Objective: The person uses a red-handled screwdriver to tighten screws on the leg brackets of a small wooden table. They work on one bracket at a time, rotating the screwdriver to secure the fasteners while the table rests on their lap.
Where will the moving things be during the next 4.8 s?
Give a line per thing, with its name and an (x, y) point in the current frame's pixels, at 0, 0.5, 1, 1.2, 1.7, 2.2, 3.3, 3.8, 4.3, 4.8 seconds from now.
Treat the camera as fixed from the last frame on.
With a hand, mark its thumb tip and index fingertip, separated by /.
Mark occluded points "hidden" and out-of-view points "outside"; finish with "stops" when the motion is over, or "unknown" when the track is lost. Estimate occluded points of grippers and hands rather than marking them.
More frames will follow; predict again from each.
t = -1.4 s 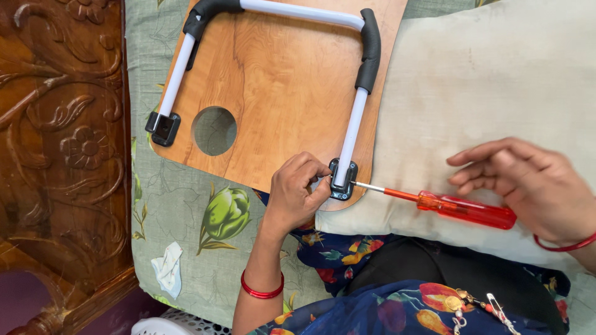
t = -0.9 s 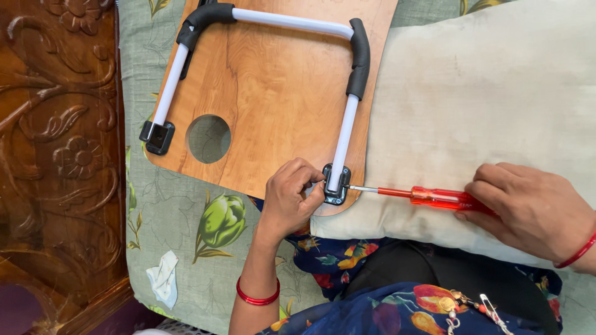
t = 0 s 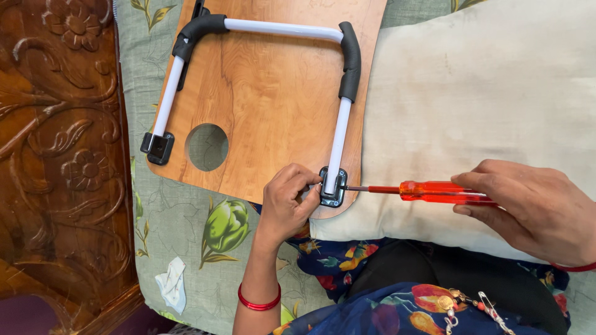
right hand: (461, 217)/(454, 181) (462, 222)/(447, 182) (463, 225)/(449, 184) (469, 211)/(462, 176) (451, 191)/(446, 168) (455, 208)/(447, 179) (468, 163)/(446, 177) (459, 180)/(444, 176) (446, 194)/(439, 193) (431, 214)/(426, 195)

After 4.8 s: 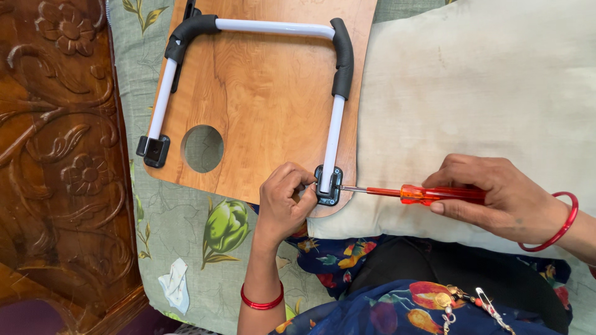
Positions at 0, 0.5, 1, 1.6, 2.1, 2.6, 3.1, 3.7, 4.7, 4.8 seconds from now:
red-handled screwdriver: (424, 195) (423, 195) (423, 195) (432, 185) (431, 183) (428, 185) stops
right hand: (430, 210)/(425, 192) (427, 198)/(426, 189) (430, 208)/(432, 193) (460, 192)/(456, 186) (453, 191)/(450, 187) (455, 192)/(449, 186) (453, 195)/(444, 187) stops

